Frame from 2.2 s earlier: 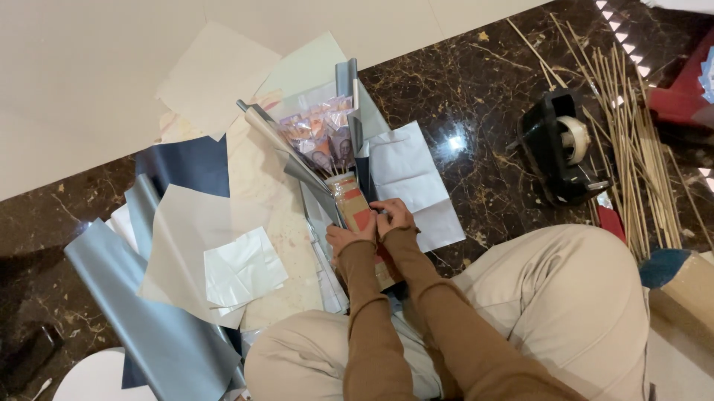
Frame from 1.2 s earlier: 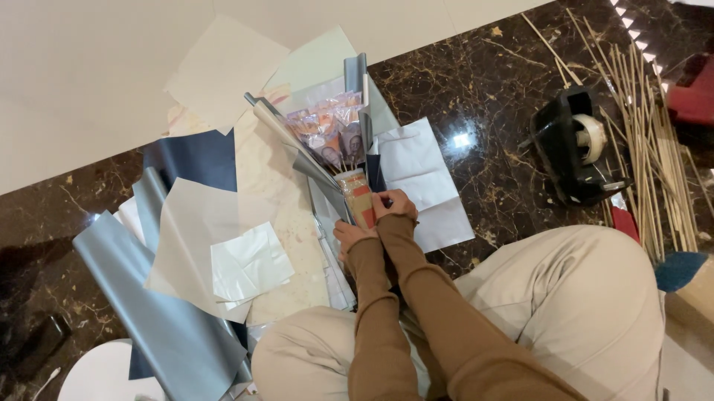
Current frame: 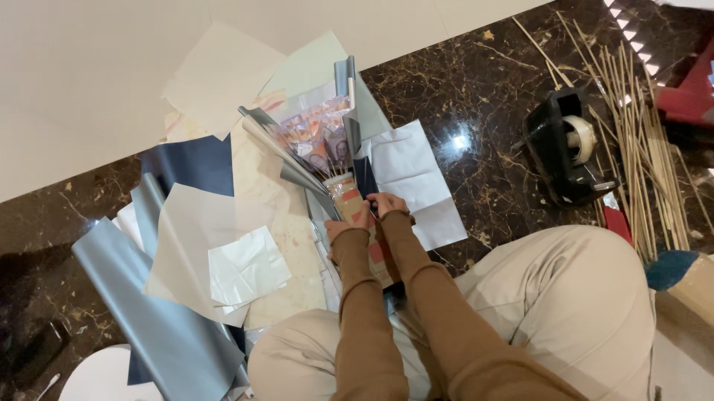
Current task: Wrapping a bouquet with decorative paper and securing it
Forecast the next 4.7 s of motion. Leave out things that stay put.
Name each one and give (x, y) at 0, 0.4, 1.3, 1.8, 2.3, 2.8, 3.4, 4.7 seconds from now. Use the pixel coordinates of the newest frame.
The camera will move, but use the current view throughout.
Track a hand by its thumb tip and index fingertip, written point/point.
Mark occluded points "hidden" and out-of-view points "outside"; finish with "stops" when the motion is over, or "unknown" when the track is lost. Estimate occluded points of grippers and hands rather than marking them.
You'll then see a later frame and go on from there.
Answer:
right hand: (374, 196)/(370, 196) (366, 197)/(374, 199) (634, 180)/(635, 176) (600, 174)/(603, 175) (600, 178)/(609, 177) (607, 194)/(608, 199) (602, 194)/(605, 198) (365, 195)/(366, 191)

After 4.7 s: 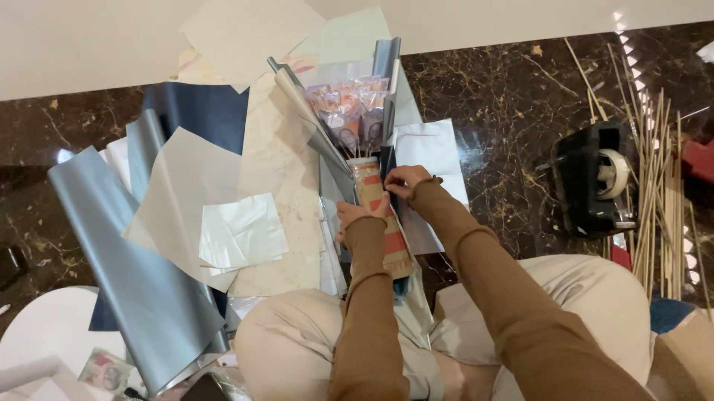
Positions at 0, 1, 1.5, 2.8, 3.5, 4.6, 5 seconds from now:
money bouquet wrapped in paper: (361, 159) (362, 158) (361, 159) (369, 162) (370, 223) (392, 200) (386, 197)
left hand: (386, 194)/(349, 208) (387, 197)/(351, 210) (386, 198)/(348, 210) (374, 204)/(348, 209) (379, 257)/(353, 250) (424, 280)/(378, 255) (429, 281)/(402, 267)
right hand: (384, 186)/(385, 183) (383, 188)/(401, 182) (382, 189)/(401, 186) (399, 233)/(411, 210) (408, 325)/(425, 277) (457, 300)/(446, 272) (458, 318)/(445, 279)

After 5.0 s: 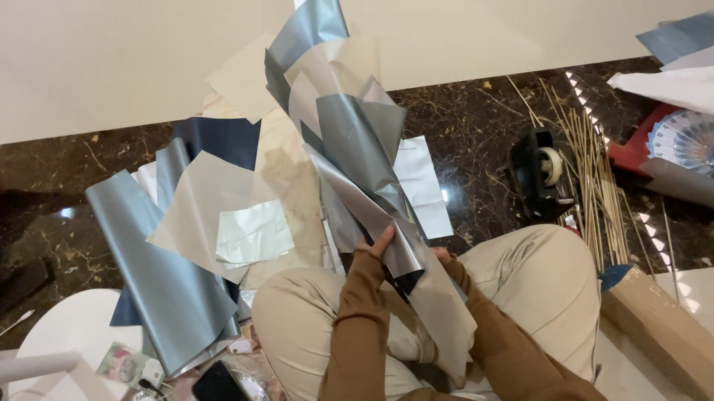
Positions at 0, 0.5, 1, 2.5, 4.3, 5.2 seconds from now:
money bouquet wrapped in paper: (363, 165) (346, 163) (338, 159) (339, 156) (342, 161) (348, 157)
left hand: (398, 224)/(380, 230) (392, 223)/(362, 230) (396, 221)/(354, 221) (390, 231)/(349, 228) (386, 228)/(355, 227) (398, 226)/(356, 221)
right hand: (422, 250)/(411, 227) (444, 223)/(436, 214) (400, 236)/(407, 219) (568, 186)/(580, 180) (596, 230)/(616, 234) (401, 222)/(406, 220)

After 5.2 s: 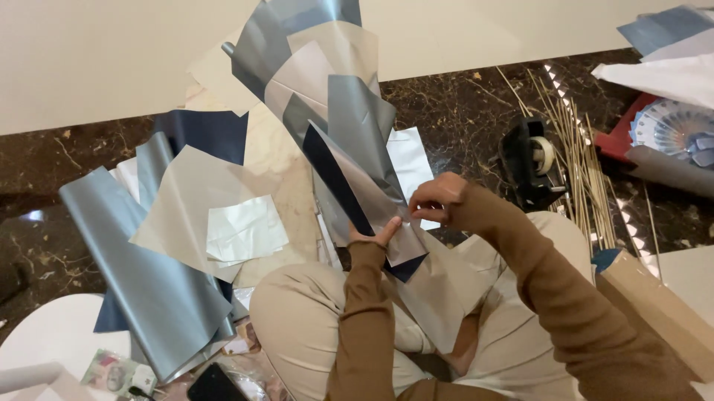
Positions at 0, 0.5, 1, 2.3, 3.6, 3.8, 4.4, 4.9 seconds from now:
money bouquet wrapped in paper: (349, 150) (354, 148) (356, 148) (360, 151) (363, 151) (363, 148) (358, 163) (356, 166)
left hand: (402, 219)/(357, 215) (410, 216)/(361, 211) (407, 220)/(357, 211) (399, 229)/(379, 215) (398, 244)/(385, 218) (396, 251)/(387, 215) (341, 198)/(316, 177) (341, 194)/(313, 180)
right hand: (410, 214)/(415, 212) (405, 216)/(410, 213) (404, 217)/(410, 213) (403, 211)/(407, 187) (407, 215)/(432, 152) (404, 232)/(415, 171) (408, 249)/(419, 187) (408, 252)/(416, 188)

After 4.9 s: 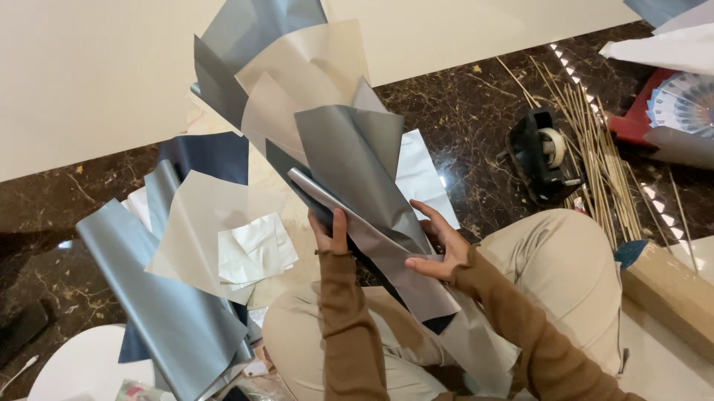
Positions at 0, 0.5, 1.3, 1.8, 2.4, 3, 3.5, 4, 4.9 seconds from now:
money bouquet wrapped in paper: (351, 180) (329, 166) (306, 196) (319, 188) (287, 197) (255, 219) (204, 246) (146, 287) (205, 304)
navy and silver wrapping sheet: (422, 176) (422, 176) (422, 176) (422, 176) (422, 176) (422, 176) (422, 176) (412, 206) (406, 202)
left hand: (340, 210)/(312, 197) (371, 238)/(343, 205) (362, 261)/(354, 234) (353, 263)/(344, 230) (303, 231)/(288, 220) (273, 244)/(258, 241) (211, 261)/(220, 251) (140, 301)/(163, 290) (223, 320)/(204, 338)
right hand: (411, 266)/(414, 198) (377, 237)/(393, 191) (422, 294)/(423, 220) (426, 308)/(410, 272) (426, 323)/(402, 287) (467, 283)/(450, 277) (438, 229)/(460, 213) (447, 202)/(445, 184) (407, 244)/(402, 241)

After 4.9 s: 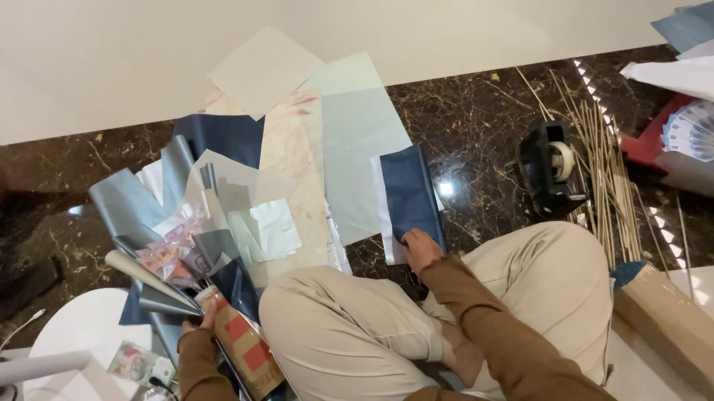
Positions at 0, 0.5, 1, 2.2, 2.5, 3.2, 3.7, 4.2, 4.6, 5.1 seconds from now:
navy and silver wrapping sheet: (408, 203) (386, 198) (403, 195) (403, 191) (394, 196) (401, 194) (408, 190) (401, 188) (399, 191) (405, 193)
left hand: (216, 302)/(196, 317) (321, 234)/(309, 220) (393, 243)/(375, 235) (385, 224)/(380, 226) (387, 229)/(372, 228) (394, 240)/(373, 227) (377, 209)/(374, 217) (389, 217)/(377, 221) (389, 247)/(378, 225) (392, 252)/(386, 227)
right hand: (407, 246)/(402, 242) (398, 235)/(403, 230) (415, 236)/(421, 229) (412, 233)/(416, 232) (411, 240)/(418, 234) (413, 246)/(418, 220) (404, 248)/(394, 233) (403, 248)/(394, 238) (403, 250)/(395, 240) (520, 199)/(523, 189)

